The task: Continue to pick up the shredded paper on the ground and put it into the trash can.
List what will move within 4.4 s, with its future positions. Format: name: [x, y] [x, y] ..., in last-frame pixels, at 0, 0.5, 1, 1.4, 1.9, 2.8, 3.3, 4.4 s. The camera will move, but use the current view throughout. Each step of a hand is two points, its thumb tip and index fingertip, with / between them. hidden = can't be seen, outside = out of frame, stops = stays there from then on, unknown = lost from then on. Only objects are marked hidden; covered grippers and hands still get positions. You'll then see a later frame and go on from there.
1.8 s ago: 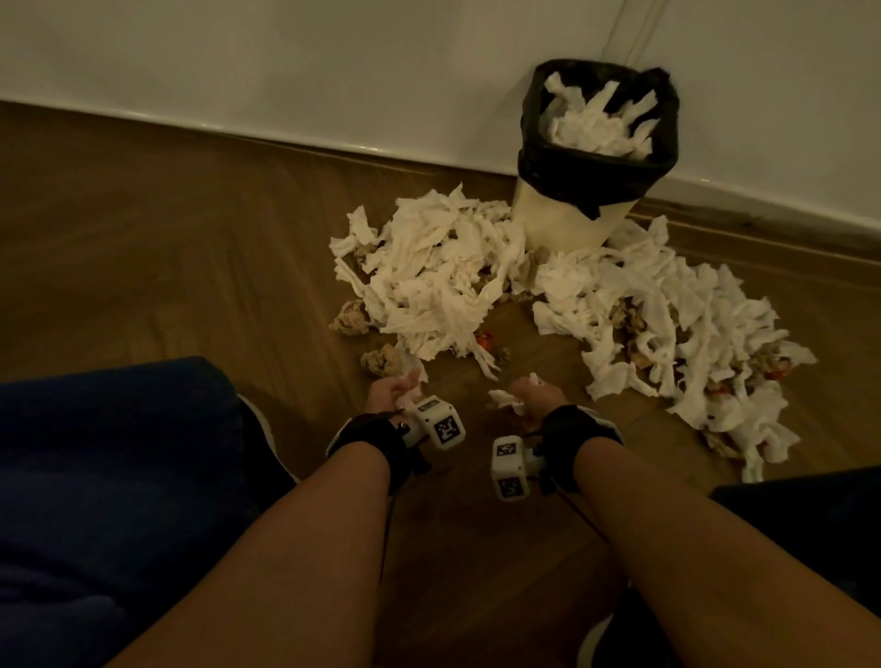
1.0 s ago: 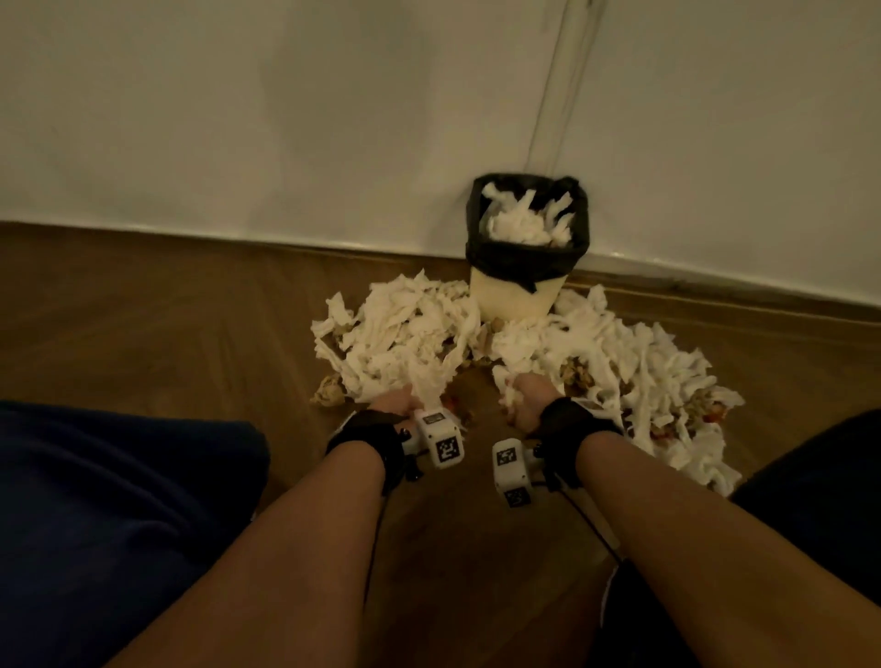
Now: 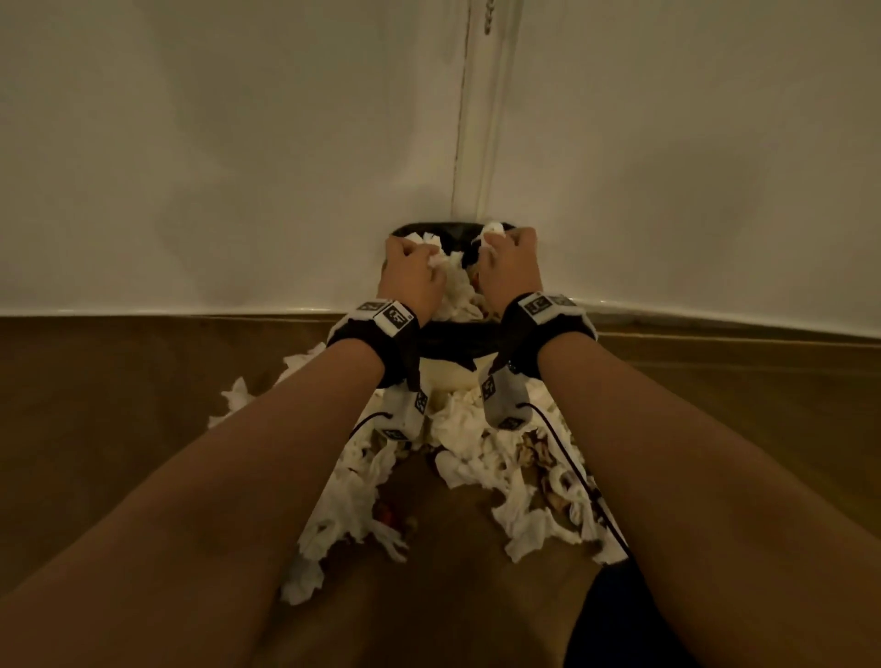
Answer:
handful of white shredded paper: [429, 251] [438, 260] [425, 278] [425, 278] [425, 278] hidden hidden hidden
handful of white shredded paper: [490, 240] [471, 259] [472, 269] [472, 269] [472, 269] hidden hidden hidden
crumpled brown paper wad: [265, 573] [265, 573] [265, 573] [265, 573] [265, 573] [282, 573] [287, 577] [278, 576]
red scrap with shredded paper: [387, 515] [387, 515] [387, 515] [387, 515] [387, 515] [403, 528] [409, 558] [432, 543]
left hand: [435, 265]/[431, 249] [429, 258]/[431, 237] [316, 454]/[340, 448] [271, 584]/[285, 579] [295, 587]/[236, 560] [278, 585]/[276, 565] [302, 575]/[278, 570] [280, 588]/[281, 580]
right hand: [489, 244]/[485, 242] [490, 228]/[488, 247] [434, 410]/[433, 433] [392, 527]/[403, 508] [373, 545]/[391, 491] [412, 522]/[394, 505] [410, 552]/[414, 540] [424, 515]/[418, 523]

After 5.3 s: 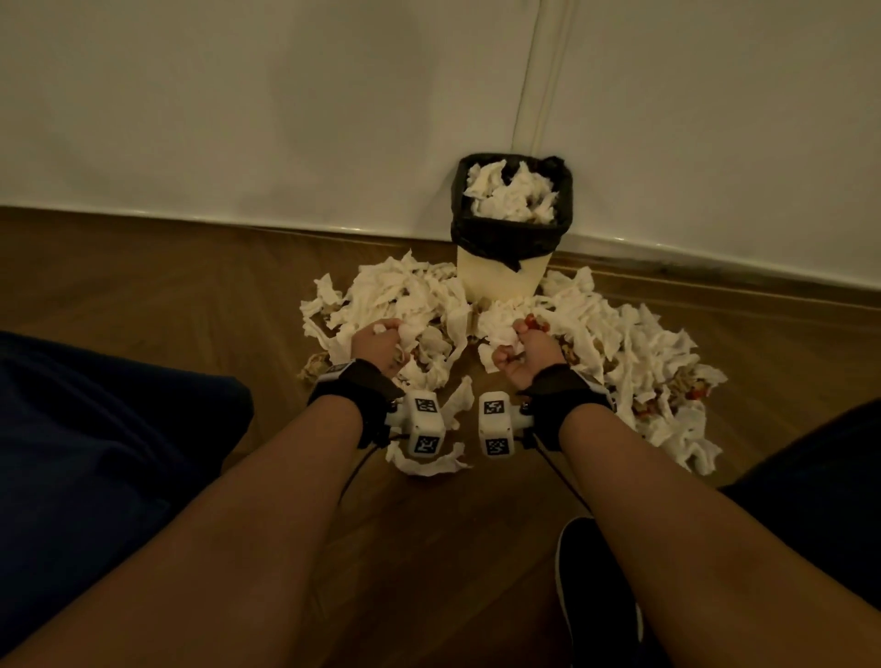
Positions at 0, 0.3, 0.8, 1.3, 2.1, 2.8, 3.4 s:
crumpled brown paper wad: [396, 351] [439, 302] [482, 195] hidden hidden hidden hidden
red scrap with shredded paper: [531, 326] [560, 279] [573, 172] [530, 204] [519, 206] stops
left hand: [392, 337]/[407, 328] [440, 297]/[444, 273] [484, 167]/[491, 179] [491, 185]/[488, 183] [477, 208]/[480, 200] [427, 420]/[445, 401] [434, 429]/[430, 422]
right hand: [516, 333]/[520, 333] [543, 283]/[545, 279] [560, 182]/[556, 170] [541, 193]/[545, 165] [538, 206]/[542, 195] [493, 408]/[498, 392] [483, 424]/[478, 411]

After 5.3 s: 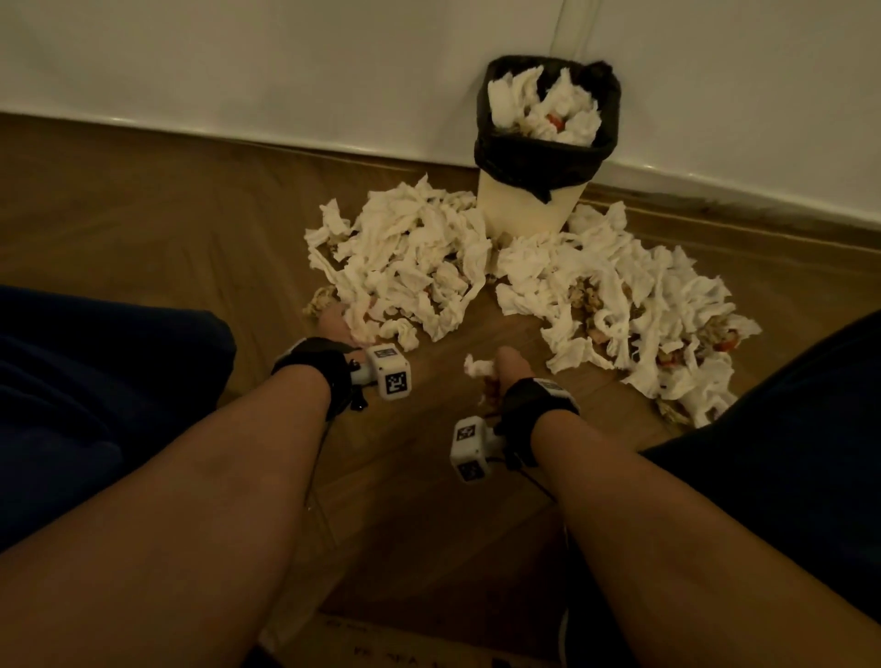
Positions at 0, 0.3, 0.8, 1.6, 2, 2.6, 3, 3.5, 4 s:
wide white paper strip: [352, 325] [400, 258] [485, 132] [529, 103] [523, 108] hidden hidden hidden hidden
curved white paper strip: [479, 368] [514, 310] [624, 126] [578, 100] [557, 111] hidden hidden hidden hidden
small wad of white paper: hidden hidden hidden hidden hidden hidden hidden [399, 327] [367, 342]
clump of white paper shreds: hidden hidden hidden hidden hidden hidden hidden [457, 304] [446, 325]
left hand: [364, 300]/[383, 307] [402, 252]/[404, 238] [481, 118]/[479, 130] [524, 96]/[527, 88] [536, 152]/[529, 130] [498, 123]/[496, 106] [403, 273]/[401, 260] [421, 350]/[416, 319] [363, 349]/[366, 334]
right hand: [486, 353]/[479, 367] [517, 305]/[517, 308] [626, 100]/[597, 103] [586, 93]/[582, 90] [545, 122]/[549, 129] [562, 97]/[565, 94] [481, 256]/[479, 257] [457, 304]/[455, 305] [433, 344]/[440, 333]

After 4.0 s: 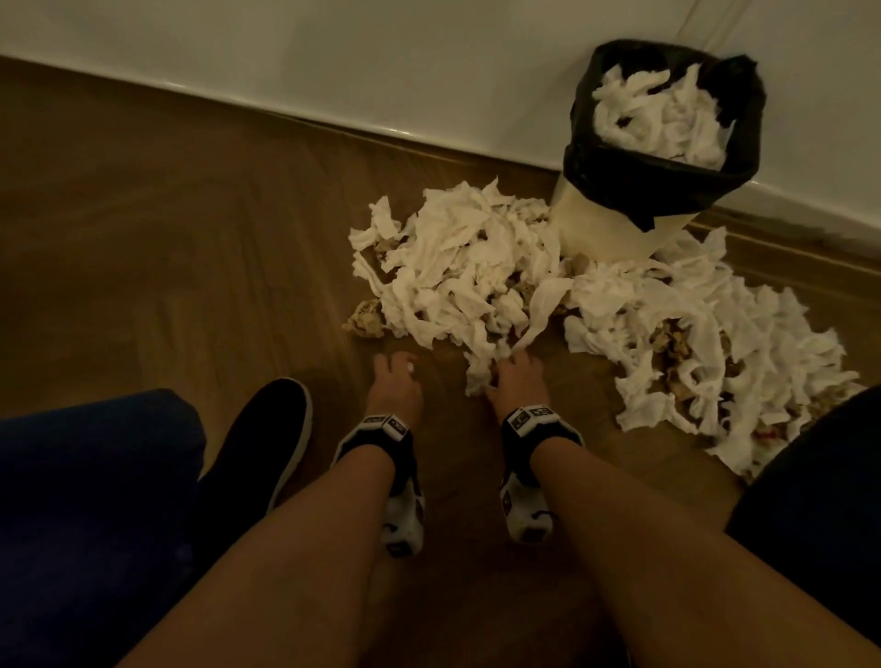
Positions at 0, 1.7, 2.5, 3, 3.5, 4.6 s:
small wad of white paper: [410, 368] [581, 151] [664, 100] [642, 112] [642, 112] hidden
clump of white paper shreds: [502, 358] [735, 129] [701, 109] [709, 115] [702, 125] hidden
long white paper strip: [541, 309] [541, 309] [541, 309] [541, 309] [541, 309] [485, 429]
left hand: [406, 379]/[410, 360] [599, 156]/[591, 136] [664, 121]/[673, 80] [542, 287]/[549, 271] [461, 483]/[487, 425] [431, 425]/[432, 398]
right hand: [486, 380]/[494, 366] [725, 120]/[752, 92] [736, 128]/[725, 91] [694, 152]/[674, 134] [553, 292]/[546, 296] [503, 399]/[515, 384]

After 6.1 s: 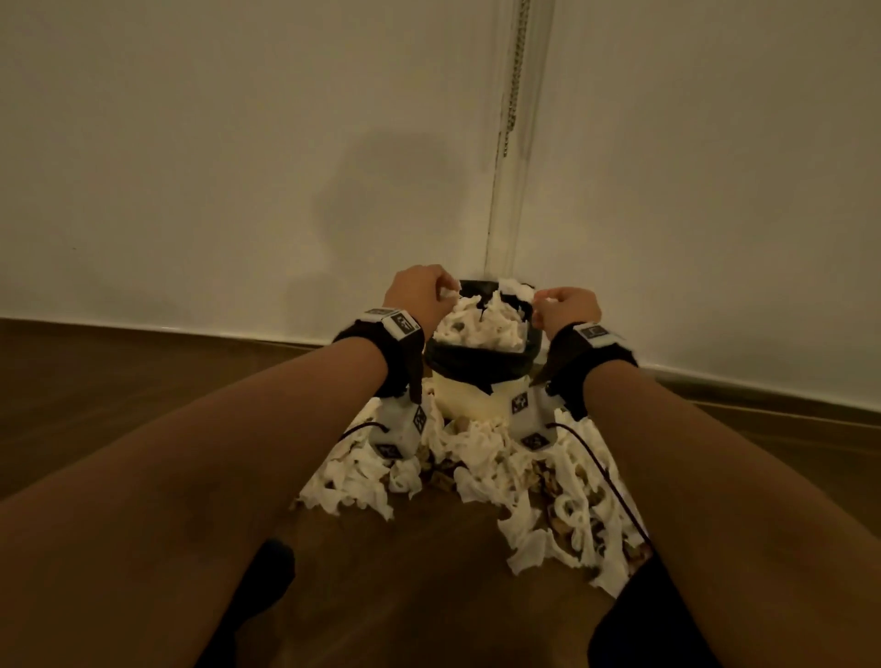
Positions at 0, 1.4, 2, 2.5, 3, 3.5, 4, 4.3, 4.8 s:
short white paper scrap: [452, 293] [457, 317] hidden hidden hidden hidden hidden hidden hidden
long white paper strip: [520, 292] [494, 315] [495, 321] hidden hidden hidden hidden hidden hidden
brown and white paper scraps: [417, 456] [417, 456] [419, 449] [426, 458] [419, 473] [408, 434] [425, 373] [434, 320] [459, 316]
small brown paper scrap: [442, 479] [442, 479] [433, 466] [437, 473] [442, 476] [457, 451] [475, 367] [525, 324] [521, 328]
left hand: [454, 292]/[455, 290] [396, 373]/[403, 364] [413, 468]/[418, 451] [418, 472]/[422, 462] [419, 475]/[411, 462] [416, 433]/[402, 420] [409, 357]/[404, 370] [434, 306]/[423, 312] [465, 323]/[456, 307]
right hand: [544, 299]/[532, 303] [467, 332]/[478, 339] [432, 484]/[432, 475] [419, 494]/[423, 483] [430, 492]/[440, 489] [453, 443]/[455, 443] [479, 359]/[486, 357] [528, 313]/[536, 315] [518, 328]/[525, 325]

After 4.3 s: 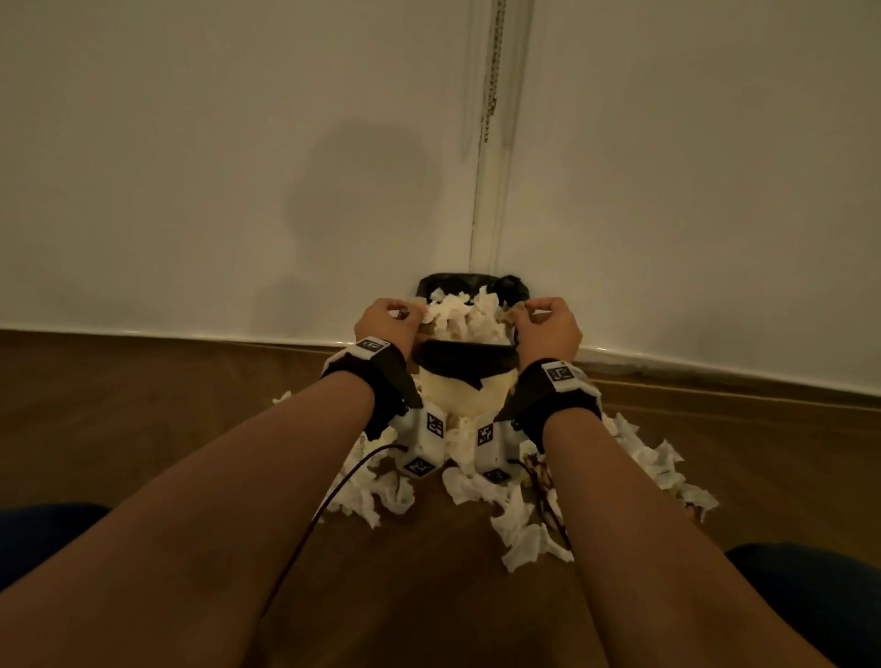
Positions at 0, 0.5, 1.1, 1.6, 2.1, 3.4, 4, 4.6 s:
brown and white paper scraps: [420, 314] [445, 308] hidden hidden hidden hidden hidden hidden
crumpled brown paper ball: hidden hidden hidden hidden [265, 495] [272, 498] [364, 362] [461, 281]
small bunch of white paper shreds: hidden hidden hidden hidden [406, 452] [417, 461] [471, 330] [514, 301]
left hand: [420, 300]/[409, 306] [452, 316]/[442, 301] [458, 339]/[454, 342] [333, 400]/[340, 378] [263, 499]/[251, 483] [285, 508]/[270, 496] [366, 365]/[372, 360] [452, 279]/[470, 273]
right hand: [518, 304]/[526, 306] [508, 320]/[514, 317] [490, 340]/[500, 349] [426, 379]/[422, 372] [380, 494]/[381, 462] [408, 469]/[415, 462] [463, 339]/[457, 329] [519, 301]/[517, 288]

